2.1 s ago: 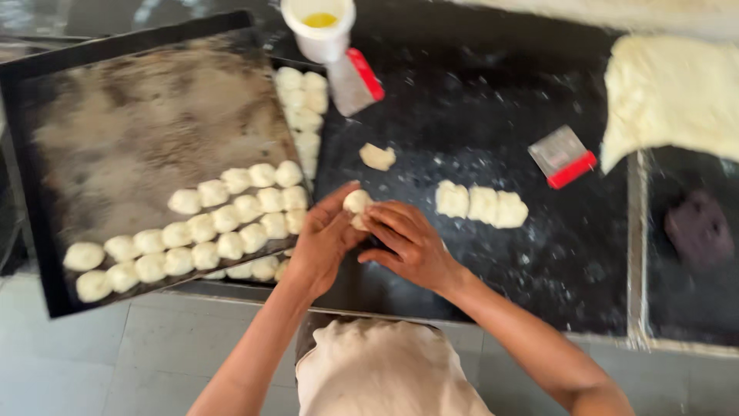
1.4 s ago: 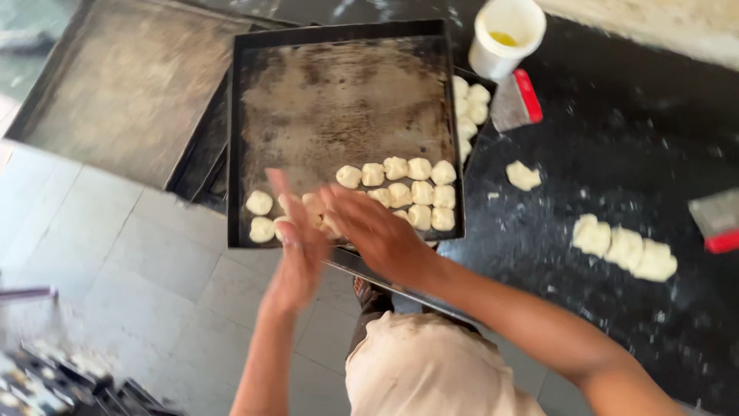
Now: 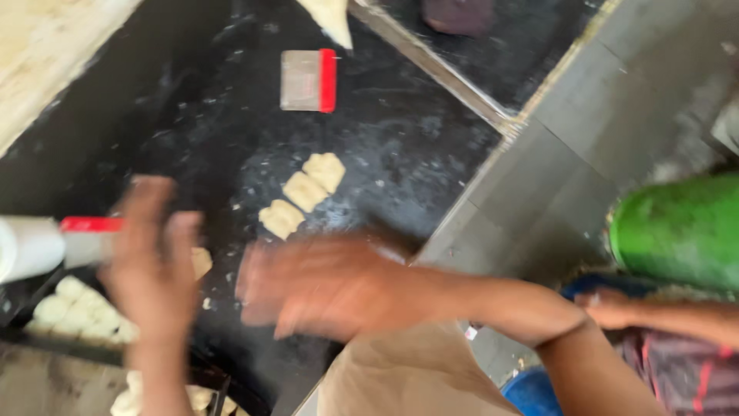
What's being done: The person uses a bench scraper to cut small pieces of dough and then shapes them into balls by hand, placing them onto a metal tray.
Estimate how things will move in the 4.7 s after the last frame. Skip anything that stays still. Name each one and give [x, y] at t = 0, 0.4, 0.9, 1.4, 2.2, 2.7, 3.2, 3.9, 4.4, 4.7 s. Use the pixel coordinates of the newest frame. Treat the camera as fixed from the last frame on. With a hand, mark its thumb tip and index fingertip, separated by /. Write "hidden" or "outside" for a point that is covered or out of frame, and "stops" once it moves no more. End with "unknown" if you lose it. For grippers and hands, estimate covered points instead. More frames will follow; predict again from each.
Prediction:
dough piece: [281, 218] [262, 202] [236, 257] [223, 318] outside outside outside outside stops
dough piece: [304, 192] [304, 192] [304, 192] [304, 192] [304, 192] [304, 192] [304, 192] [230, 280] [261, 291] [201, 319]
left hand: [200, 223]/[185, 198] [254, 209]/[250, 199] [235, 261]/[226, 237] [224, 337]/[206, 332] outside outside outside [223, 318]/[204, 291] [238, 335]/[226, 299] [205, 338]/[187, 337]
right hand: [357, 278]/[342, 216] [337, 19]/outside [241, 265]/[211, 253] [231, 328]/[219, 314] outside outside [239, 342]/[216, 339] [249, 320]/[209, 320] [246, 308]/[222, 306] [271, 358]/[269, 347]

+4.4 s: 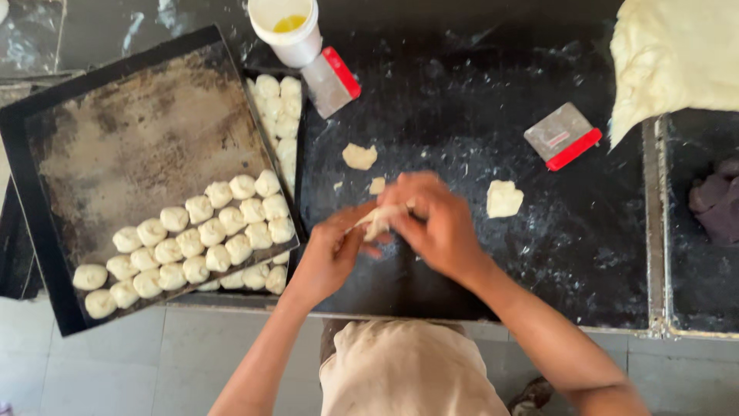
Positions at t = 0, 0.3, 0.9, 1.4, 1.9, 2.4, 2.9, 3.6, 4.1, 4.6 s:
dough piece: [379, 220] [325, 194] [232, 245] [28, 311] [77, 259] stops
dough piece: [503, 199] [503, 199] [503, 199] [503, 199] [503, 199] [382, 212] [367, 224] [323, 203] [250, 240] [118, 306]
small dough scrap: hidden hidden hidden hidden hidden hidden hidden [397, 225] [389, 197] [389, 197]
left hand: [362, 228]/[382, 202] [333, 207]/[328, 195] [209, 267]/[217, 226] outside [91, 285]/[54, 246] [319, 249]/[315, 202] [358, 232]/[371, 207] [338, 221]/[332, 197] [236, 254]/[242, 222] [118, 319]/[122, 275]
right hand: [389, 220]/[384, 204] [367, 262]/[372, 255] [224, 282]/[193, 275] [13, 335]/outside [284, 249]/[271, 234] [391, 216]/[389, 198] [368, 249]/[358, 227] [404, 277]/[414, 246] [260, 276]/[235, 264] [71, 335]/[71, 284]

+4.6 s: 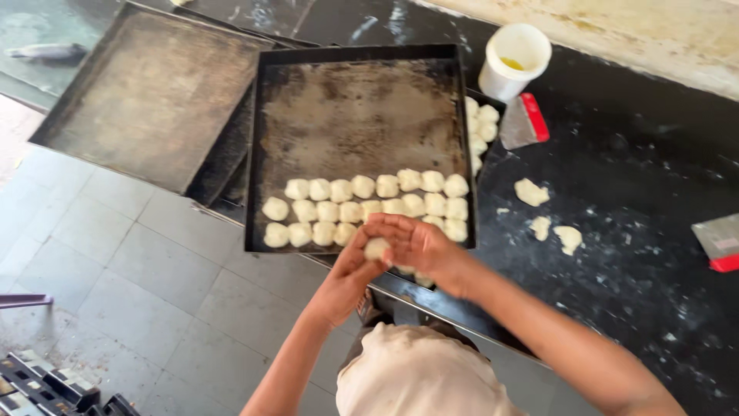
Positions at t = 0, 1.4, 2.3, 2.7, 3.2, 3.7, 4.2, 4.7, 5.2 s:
dough piece: [376, 248] [274, 192] stops
dough piece: [531, 192] [534, 180] [531, 237] [540, 235] [505, 215] [452, 199] [445, 159] stops
small dough scrap: [567, 239] [581, 245] hidden hidden [593, 234] [593, 234] [593, 234] [652, 254] hidden
left hand: [380, 259]/[385, 224] [542, 181]/[551, 173] [552, 252]/[561, 233] [559, 242]/[580, 227] [524, 230]/[532, 212] [457, 205]/[473, 183] [442, 134]/[405, 97] [436, 182]/[442, 152] [472, 209]/[474, 194]
right hand: [381, 257]/[370, 216] [599, 257]/[608, 242] [570, 246]/[576, 219] [580, 243]/[588, 226] [560, 267]/[570, 240] [475, 200]/[480, 178] [519, 172]/[520, 152] [656, 272]/[674, 246] outside

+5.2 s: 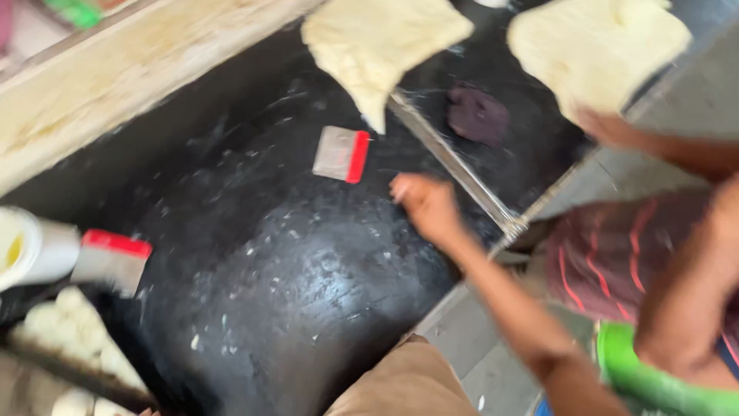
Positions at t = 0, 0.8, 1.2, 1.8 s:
left hand: [128, 399]/[108, 393] outside outside outside
right hand: [402, 193]/[399, 186] outside outside outside

